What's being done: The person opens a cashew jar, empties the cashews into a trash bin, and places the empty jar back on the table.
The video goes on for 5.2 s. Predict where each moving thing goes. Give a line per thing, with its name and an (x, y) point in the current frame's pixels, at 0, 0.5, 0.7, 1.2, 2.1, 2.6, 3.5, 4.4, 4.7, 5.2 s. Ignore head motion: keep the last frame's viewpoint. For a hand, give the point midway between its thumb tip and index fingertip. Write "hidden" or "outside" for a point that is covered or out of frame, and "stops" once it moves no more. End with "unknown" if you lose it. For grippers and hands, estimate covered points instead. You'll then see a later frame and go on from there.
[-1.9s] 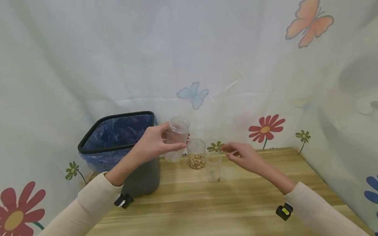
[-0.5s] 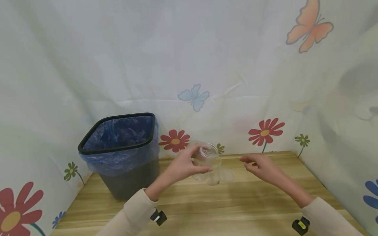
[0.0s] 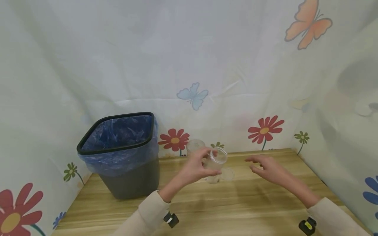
empty clear plastic jar: (216, 164) (229, 170) (234, 169) (241, 168) (246, 164) (250, 164) stops
left hand: (216, 162) (230, 168) (234, 166) (241, 165) (244, 157) (247, 159) (249, 159) (246, 152) (243, 145) (220, 144)
right hand: (242, 163) (245, 164) (247, 164) (253, 167) (256, 168) (259, 170) (259, 169) (254, 167) stops

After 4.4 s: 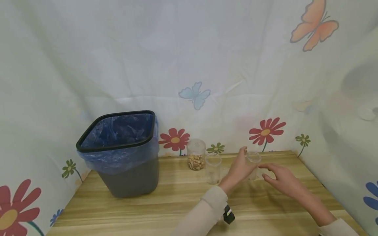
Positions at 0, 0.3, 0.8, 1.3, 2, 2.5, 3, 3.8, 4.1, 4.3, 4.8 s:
left hand: (246, 154) (244, 146) (221, 145) (197, 147) (183, 148) (184, 152) (188, 152) (193, 150) (192, 152) (190, 153) (190, 156)
right hand: (254, 169) (256, 169) (256, 169) (249, 167) (232, 161) (218, 153) (201, 145) (189, 137) (184, 139) (181, 143) (182, 148)

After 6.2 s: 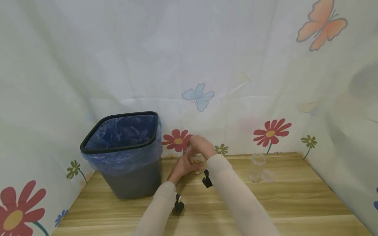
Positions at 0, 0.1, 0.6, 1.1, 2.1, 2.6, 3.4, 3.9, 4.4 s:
clear jar of cashews: (197, 162) (198, 162) (197, 162) (197, 162) (196, 163) (197, 165) (196, 168) (193, 169) (188, 171)
clear plastic cashew jar lid: (196, 149) (197, 149) (195, 149) (196, 149) (195, 151) (195, 152) (194, 154) (192, 156) (188, 156)
left hand: (194, 157) (195, 158) (196, 160) (197, 160) (197, 161) (196, 163) (195, 164) (193, 166) (189, 169)
right hand: (185, 152) (185, 152) (185, 154) (188, 155) (187, 151) (186, 155) (182, 159) (180, 150) (181, 159)

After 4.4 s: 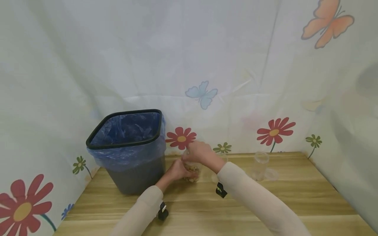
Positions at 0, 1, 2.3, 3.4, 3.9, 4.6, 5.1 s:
clear jar of cashews: (191, 168) (187, 170) (187, 172) (184, 174) stops
clear plastic cashew jar lid: (191, 154) (187, 156) (191, 153) (203, 154) (200, 161) (199, 166) (198, 166)
left hand: (192, 167) (187, 168) (186, 172) (184, 175) stops
right hand: (184, 157) (181, 158) (181, 155) (191, 150) (190, 158) (194, 167) (194, 164)

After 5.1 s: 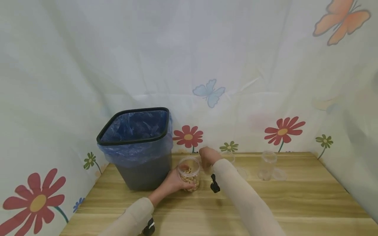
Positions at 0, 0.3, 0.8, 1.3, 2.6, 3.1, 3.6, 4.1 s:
clear jar of cashews: (190, 174) (189, 174) (189, 174) (189, 175) (167, 179) (141, 157) (128, 110) (140, 103)
left hand: (189, 175) (189, 175) (188, 175) (189, 175) (168, 179) (145, 160) (129, 116) (134, 104)
right hand: (200, 162) (187, 139) (168, 123) (162, 124) stops

